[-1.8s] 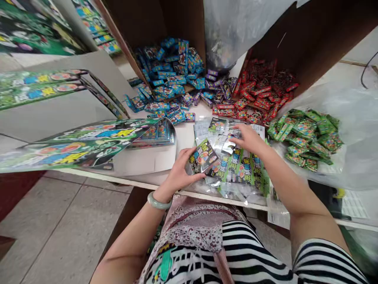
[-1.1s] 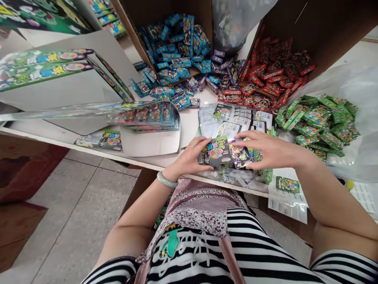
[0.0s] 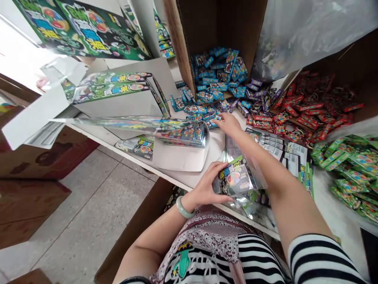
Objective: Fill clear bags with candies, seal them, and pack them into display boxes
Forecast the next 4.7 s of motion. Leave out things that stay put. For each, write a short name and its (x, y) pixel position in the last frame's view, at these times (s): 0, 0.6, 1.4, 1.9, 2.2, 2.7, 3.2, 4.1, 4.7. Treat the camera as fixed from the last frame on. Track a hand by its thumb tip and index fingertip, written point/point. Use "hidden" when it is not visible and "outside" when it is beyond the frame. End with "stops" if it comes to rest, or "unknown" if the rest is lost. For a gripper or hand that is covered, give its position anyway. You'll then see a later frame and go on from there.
printed clear candy bag: (234, 178) (227, 170) (241, 187) (243, 190) (245, 191) (244, 192) (243, 193) (248, 207) (250, 216)
blue candy packs: (214, 120) (261, 153) (273, 198) (272, 197) (273, 197) (270, 197) (269, 197) hidden hidden
left hand: (233, 205)/(229, 163) (226, 193)/(223, 159) (235, 207)/(240, 172) (235, 213)/(242, 176) (236, 214)/(243, 177) (235, 213)/(243, 178) (233, 212)/(242, 179) (241, 197)/(232, 174) (247, 193)/(242, 191)
right hand: (214, 122)/(217, 117) (261, 143)/(254, 140) (284, 209)/(265, 186) (280, 207)/(261, 184) (282, 207)/(262, 185) (269, 207)/(259, 189) (265, 206)/(258, 188) (265, 199)/(273, 184) (269, 200)/(266, 198)

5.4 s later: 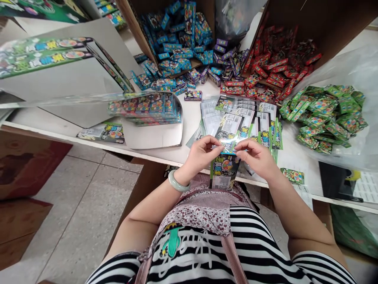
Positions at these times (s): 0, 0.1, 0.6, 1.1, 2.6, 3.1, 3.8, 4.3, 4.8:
printed clear candy bag: (224, 170) (224, 168) (223, 168) (228, 166) (230, 167) (229, 167) (210, 164) (138, 105) (140, 100)
left hand: (226, 146)/(220, 148) (226, 148)/(220, 149) (222, 156)/(221, 152) (221, 147)/(220, 144) (230, 146)/(228, 147) (232, 150)/(227, 146) (204, 164)/(205, 155) (143, 110)/(146, 100) (150, 113)/(147, 95)
right hand: (234, 149)/(235, 150) (233, 150)/(236, 151) (235, 157)/(235, 156) (277, 146)/(272, 138) (232, 144)/(235, 145) (229, 144)/(230, 141) (225, 159)/(222, 147) (213, 164)/(212, 163) (224, 144)/(220, 143)

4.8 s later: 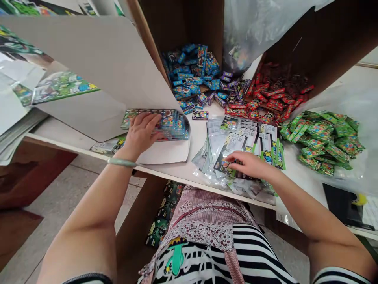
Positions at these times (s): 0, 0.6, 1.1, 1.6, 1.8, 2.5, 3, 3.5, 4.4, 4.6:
printed clear candy bag: (231, 151) (230, 151) (247, 138) (233, 163) (230, 179) (234, 206) (232, 207) (229, 210) (224, 168) (218, 158)
left hand: (163, 132)/(161, 117) (226, 162)/(220, 144) (230, 152)/(232, 134) (225, 163)/(223, 154) (222, 162)/(221, 150) (232, 179)/(225, 179) (230, 179)/(227, 171) (230, 176)/(223, 177) (217, 147)/(211, 146) (214, 136)/(211, 136)
right hand: (230, 163)/(225, 162) (234, 140)/(233, 132) (246, 137)/(247, 138) (240, 166)/(242, 163) (239, 178)/(241, 174) (248, 181)/(248, 182) (246, 183)/(246, 177) (238, 180)/(241, 181) (266, 175)/(263, 165) (303, 179)/(299, 174)

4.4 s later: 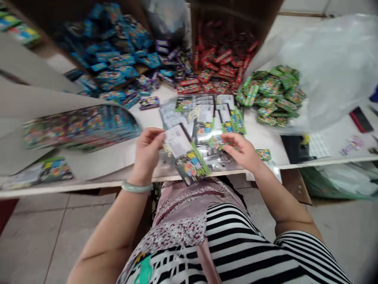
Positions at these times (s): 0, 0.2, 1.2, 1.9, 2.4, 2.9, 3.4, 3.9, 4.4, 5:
printed clear candy bag: (185, 153) (182, 146) (178, 138) stops
white sticker sheet: (265, 169) (265, 169) (276, 143) (271, 130) (288, 120) (258, 143) (247, 149) (244, 153) (242, 156) (241, 157)
left hand: (169, 134)/(164, 134) (169, 123)/(166, 123) (258, 135)/(258, 132) (258, 122)/(261, 118) (269, 110)/(272, 108) (255, 128)/(245, 124) (242, 135)/(233, 131) (238, 137)/(231, 132) (239, 139)/(232, 135) (245, 142)/(240, 142)
right hand: (225, 146)/(221, 137) (262, 139)/(259, 136) (284, 128)/(286, 122) (284, 126)/(286, 122) (306, 120)/(305, 116) (279, 135)/(279, 135) (269, 141)/(272, 140) (264, 143)/(265, 138) (258, 143)/(263, 147) (255, 147)/(258, 151)

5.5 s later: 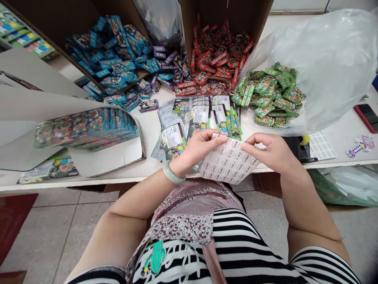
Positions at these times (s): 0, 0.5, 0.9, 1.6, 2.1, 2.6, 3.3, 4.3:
printed clear candy bag: (174, 142) (174, 142) (174, 142) (174, 142) (174, 142) (174, 142) (174, 142) (169, 175)
white sticker sheet: (229, 161) (231, 161) (225, 155) (258, 156) (256, 153) (259, 151) (258, 154) (258, 154)
green candy pack: hidden hidden (255, 153) (268, 153) (257, 149) stops
left hand: (228, 139)/(220, 145) (226, 145)/(224, 144) (223, 139)/(219, 137) (255, 138)/(258, 136) (249, 135)/(248, 135) (248, 135)/(248, 135) (199, 106)/(198, 97) (164, 158)/(167, 154)
right hand: (239, 146)/(244, 151) (241, 149)/(243, 152) (254, 159)/(254, 149) (267, 160)/(267, 151) (261, 155)/(258, 148) (273, 141)/(271, 140) (261, 150)/(262, 151) (165, 145)/(171, 148)

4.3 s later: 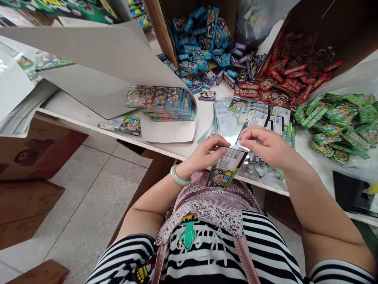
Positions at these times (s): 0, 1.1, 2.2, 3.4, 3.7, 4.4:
printed clear candy bag: (227, 167) (224, 166) (230, 138) (233, 142) (240, 140) (244, 145)
green candy packs: hidden hidden (344, 137) (286, 145) (281, 140) (281, 149)
left hand: (227, 150)/(229, 147) (228, 150)/(225, 146) (223, 130)/(213, 122) (230, 152)/(237, 129) (236, 153)/(243, 129) (236, 157)/(244, 129)
right hand: (242, 140)/(243, 145) (228, 145)/(232, 144) (347, 134)/(342, 133) (280, 149)/(279, 137) (280, 153)/(280, 130) (278, 164)/(276, 135)

